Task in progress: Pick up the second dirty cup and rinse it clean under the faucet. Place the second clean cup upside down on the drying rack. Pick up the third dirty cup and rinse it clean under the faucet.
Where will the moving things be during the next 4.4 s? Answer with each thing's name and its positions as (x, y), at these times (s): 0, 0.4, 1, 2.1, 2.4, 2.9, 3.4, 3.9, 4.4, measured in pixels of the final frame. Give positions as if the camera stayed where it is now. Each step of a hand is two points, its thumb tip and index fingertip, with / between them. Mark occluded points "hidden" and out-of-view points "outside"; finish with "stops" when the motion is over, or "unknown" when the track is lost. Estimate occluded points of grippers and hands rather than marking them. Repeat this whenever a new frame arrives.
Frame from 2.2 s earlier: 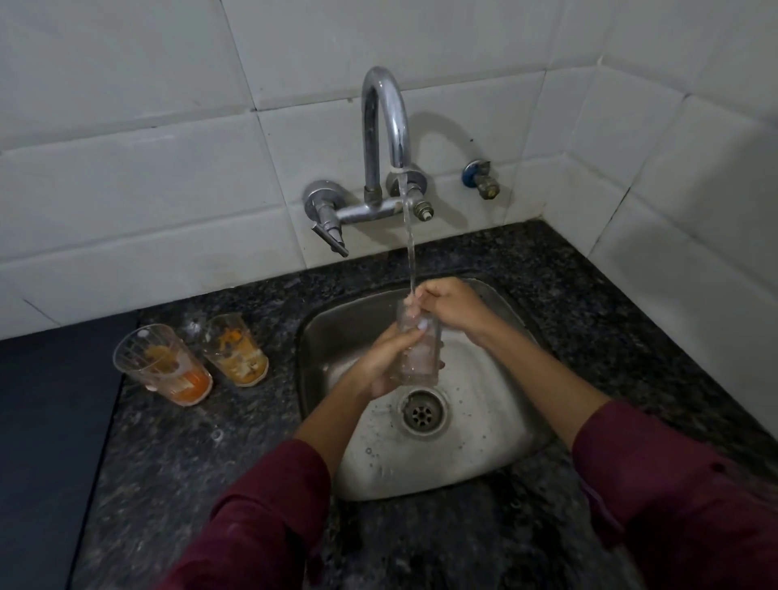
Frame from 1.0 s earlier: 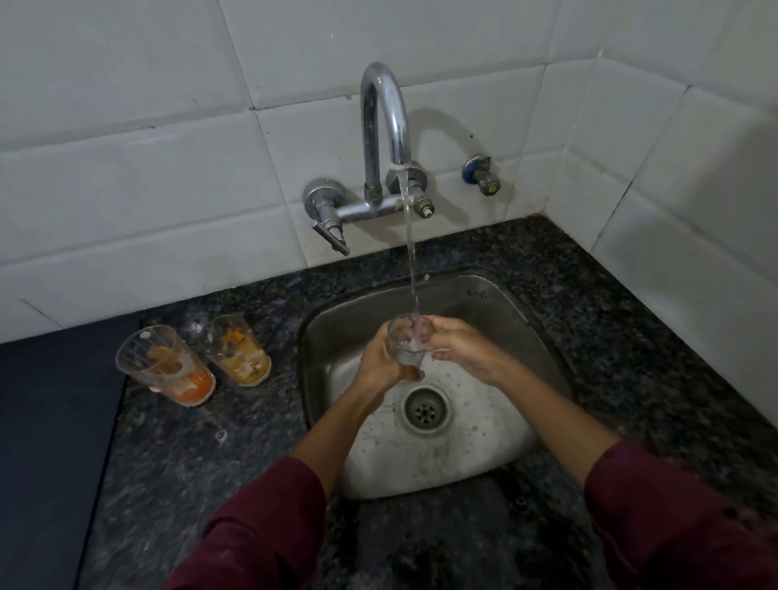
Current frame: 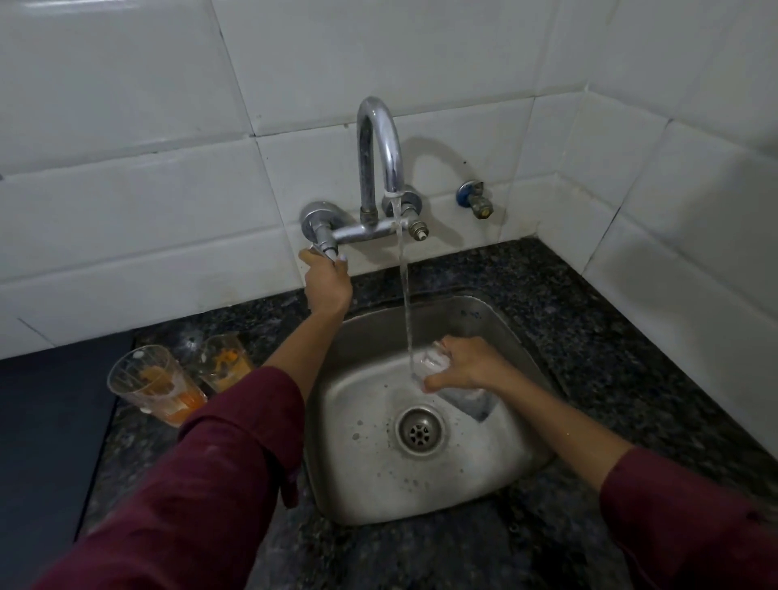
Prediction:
clear drinking glass: (455, 382) (473, 385) (437, 418) outside outside outside outside stops
left hand: (340, 252)/(319, 256) (340, 258)/(317, 239) (440, 446)/(410, 361) outside outside outside outside (77, 392)/(87, 370) (213, 397)/(212, 376)
right hand: (420, 386)/(436, 357) (455, 415)/(456, 371) (399, 409)/(411, 410) outside outside outside outside (118, 368)/(99, 347) (302, 345)/(303, 325)

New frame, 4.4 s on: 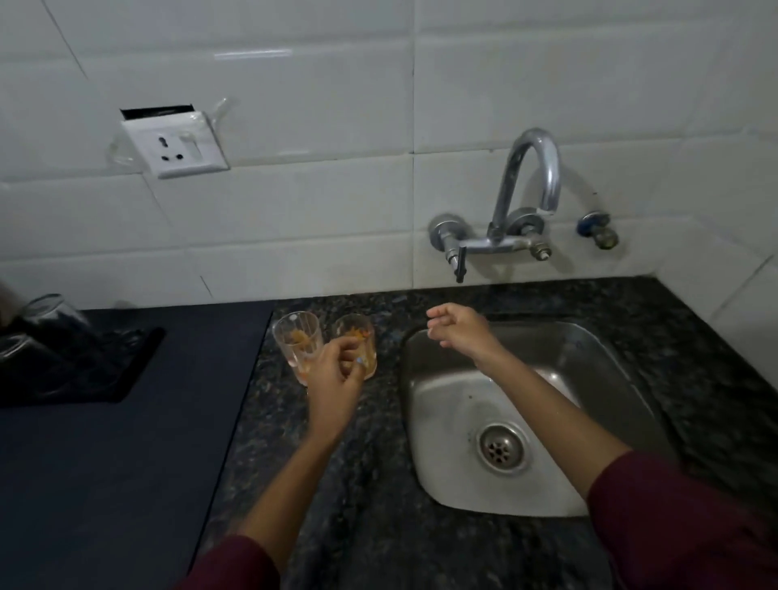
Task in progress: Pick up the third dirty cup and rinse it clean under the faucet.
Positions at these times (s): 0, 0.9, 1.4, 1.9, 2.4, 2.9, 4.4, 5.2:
clear drinking glass: (356, 344) (413, 326) (417, 326) (417, 339) (467, 367) (492, 337) (490, 349) (500, 365)
left hand: (356, 361)/(357, 343) (434, 346)/(413, 302) (437, 333)/(410, 300) (437, 349)/(411, 316) (492, 381)/(472, 343) (513, 348)/(492, 321) (482, 322)/(489, 326) (493, 332)/(497, 349)
right hand: (428, 334)/(428, 318) (395, 314)/(417, 284) (451, 268)/(469, 264) (465, 268)/(455, 231) (515, 360)/(503, 362) (503, 333)/(494, 337) (506, 373)/(464, 344) (530, 395)/(500, 385)

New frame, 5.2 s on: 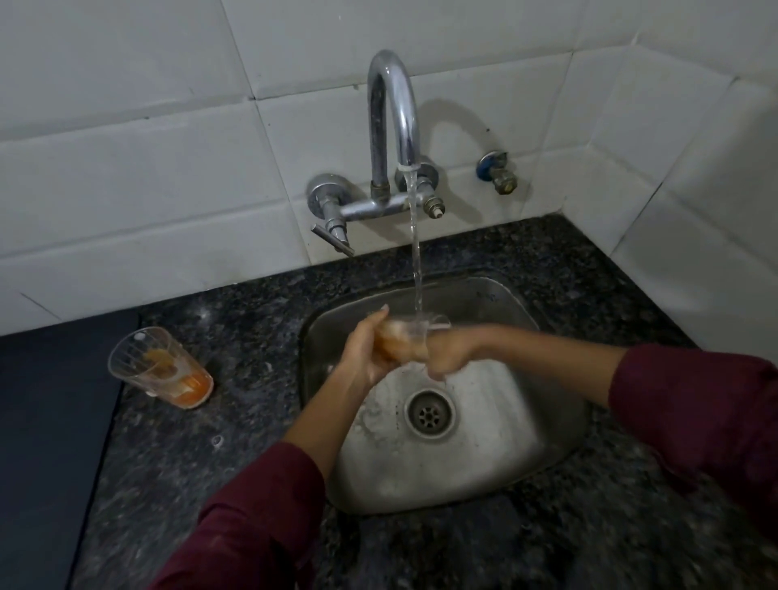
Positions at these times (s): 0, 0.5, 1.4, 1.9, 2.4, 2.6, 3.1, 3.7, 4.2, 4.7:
clear drinking glass: (410, 339) (400, 350) (408, 394) (402, 354) (424, 396) (421, 415) (409, 386) (404, 369) (409, 359) (410, 346)
left hand: (392, 309)/(402, 324) (383, 330)/(402, 339) (417, 362)/(442, 395) (421, 394)/(416, 340) (437, 387)/(437, 372) (430, 394)/(439, 405) (426, 393)/(425, 376) (426, 384)/(427, 362) (442, 374)/(422, 335) (434, 363)/(408, 323)
right hand: (433, 375)/(405, 366) (419, 368)/(398, 365) (414, 363)/(407, 370) (418, 372)/(406, 360) (427, 364)/(420, 352) (426, 377)/(419, 370) (414, 352)/(413, 363) (413, 329)/(409, 347) (414, 313)/(412, 333) (408, 293)/(410, 318)

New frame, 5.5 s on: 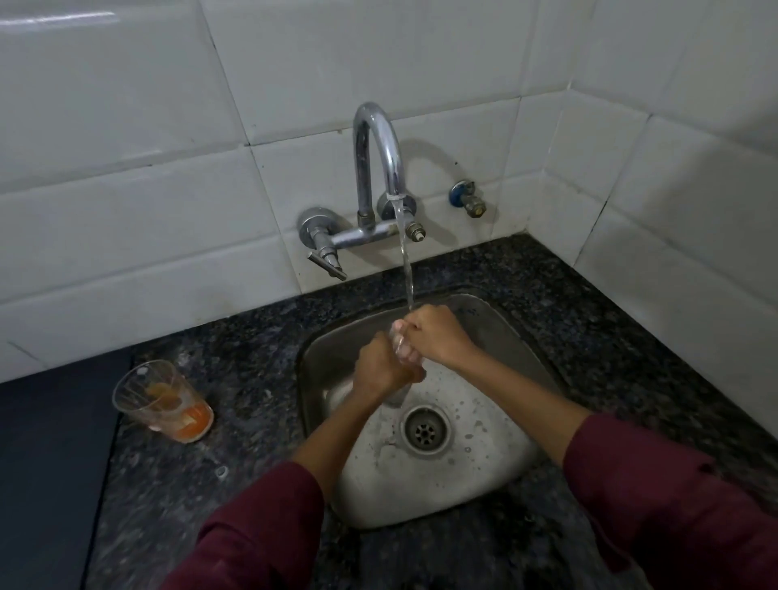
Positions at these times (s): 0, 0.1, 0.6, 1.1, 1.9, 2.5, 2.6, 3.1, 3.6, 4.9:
clear drinking glass: (402, 365) (403, 362) (401, 367) (418, 391) (408, 366) (406, 360) (408, 364) (416, 349) (422, 373) (472, 381)
chrome faucet handle: (327, 265) (327, 265) (327, 265) (327, 265) (327, 265) (327, 265) (327, 265) (327, 265) (327, 265) (324, 249)
left hand: (422, 373)/(395, 346) (428, 372)/(396, 343) (422, 378)/(402, 347) (438, 362)/(425, 362) (384, 315)/(402, 341) (394, 306)/(397, 336) (390, 310)/(387, 333) (406, 325)/(430, 336) (432, 382)/(406, 318) (333, 265)/(319, 245)
right hand: (397, 320)/(401, 340) (396, 318)/(402, 340) (406, 327)/(410, 349) (409, 337)/(401, 344) (394, 402)/(396, 330) (392, 400)/(402, 316) (395, 392)/(399, 323) (411, 338)/(407, 333) (422, 394)/(412, 347) (477, 397)/(459, 359)

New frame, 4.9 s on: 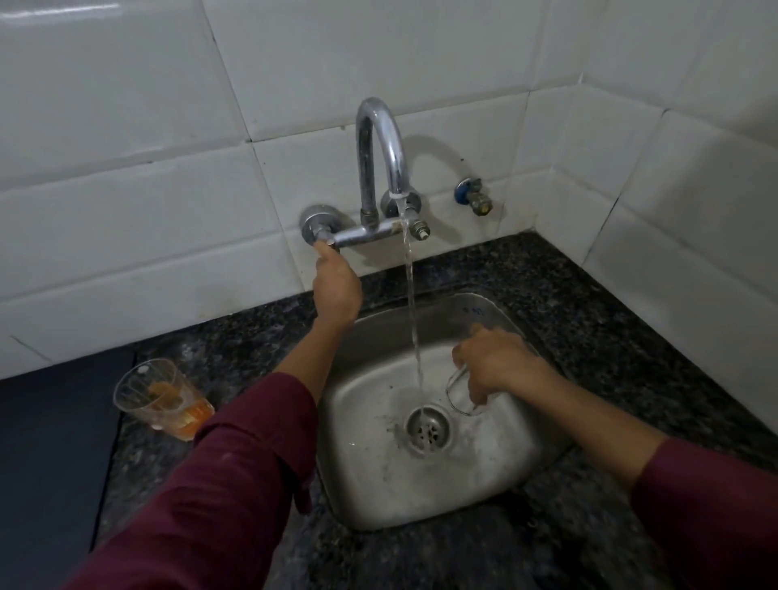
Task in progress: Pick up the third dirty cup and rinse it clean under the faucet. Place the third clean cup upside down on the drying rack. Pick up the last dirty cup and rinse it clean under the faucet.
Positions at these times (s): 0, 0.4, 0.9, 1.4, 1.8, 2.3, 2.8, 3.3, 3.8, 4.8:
clear drinking glass: (475, 383) (433, 403) (355, 372) outside outside outside outside outside outside hidden
ribbed drinking glass: (163, 399) (163, 399) (163, 399) (163, 399) (163, 399) (163, 399) (163, 399) (161, 398) (237, 335) (354, 366)
chrome faucet handle: (326, 247) (330, 265) stops
left hand: (335, 263)/(321, 243) (434, 439)/(423, 369) (365, 411)/(335, 360) outside outside outside (32, 509)/(25, 481) (197, 404)/(135, 393) (264, 345)/(214, 316) (380, 376)/(357, 331)
right hand: (480, 399)/(463, 360) (433, 414)/(422, 353) (328, 384)/(345, 346) outside outside outside outside (263, 373)/(248, 371) (338, 312)/(329, 302) (362, 312)/(364, 309)

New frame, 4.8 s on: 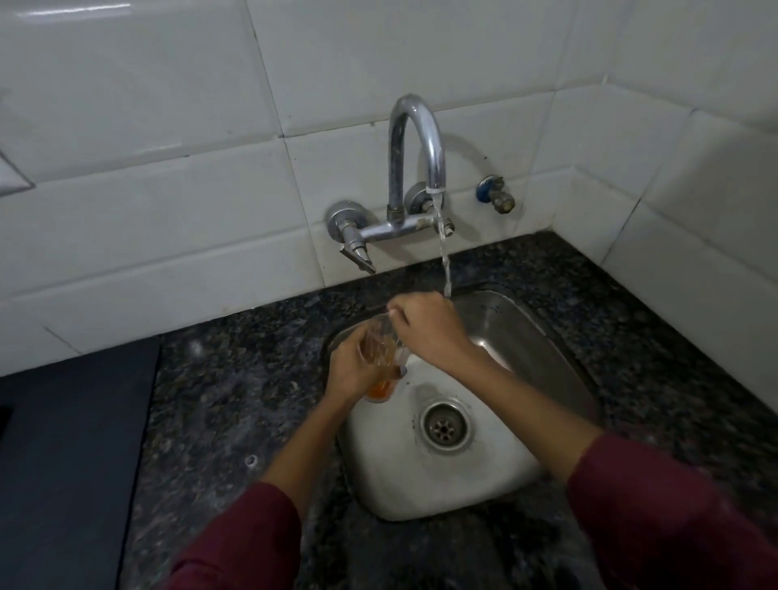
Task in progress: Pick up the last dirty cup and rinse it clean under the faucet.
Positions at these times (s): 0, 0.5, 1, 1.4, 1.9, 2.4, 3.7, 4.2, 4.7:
ribbed drinking glass: (382, 360) (429, 350) (406, 347) (417, 351) (417, 349) (420, 357) (421, 359) (433, 413) (430, 415)
left hand: (407, 370)/(382, 326) (450, 356)/(429, 321) (394, 321)/(407, 335) (395, 329)/(406, 336) (401, 320)/(402, 325) (409, 329)/(410, 335) (397, 335)/(411, 354) (434, 372)/(447, 397) (435, 382)/(451, 419)
right hand: (391, 306)/(392, 304) (431, 342)/(431, 348) (423, 345)/(414, 330) (446, 377)/(395, 361) (430, 382)/(405, 373) (423, 390)/(383, 357) (433, 376)/(425, 363) (441, 369)/(434, 375) (440, 373)/(428, 386)

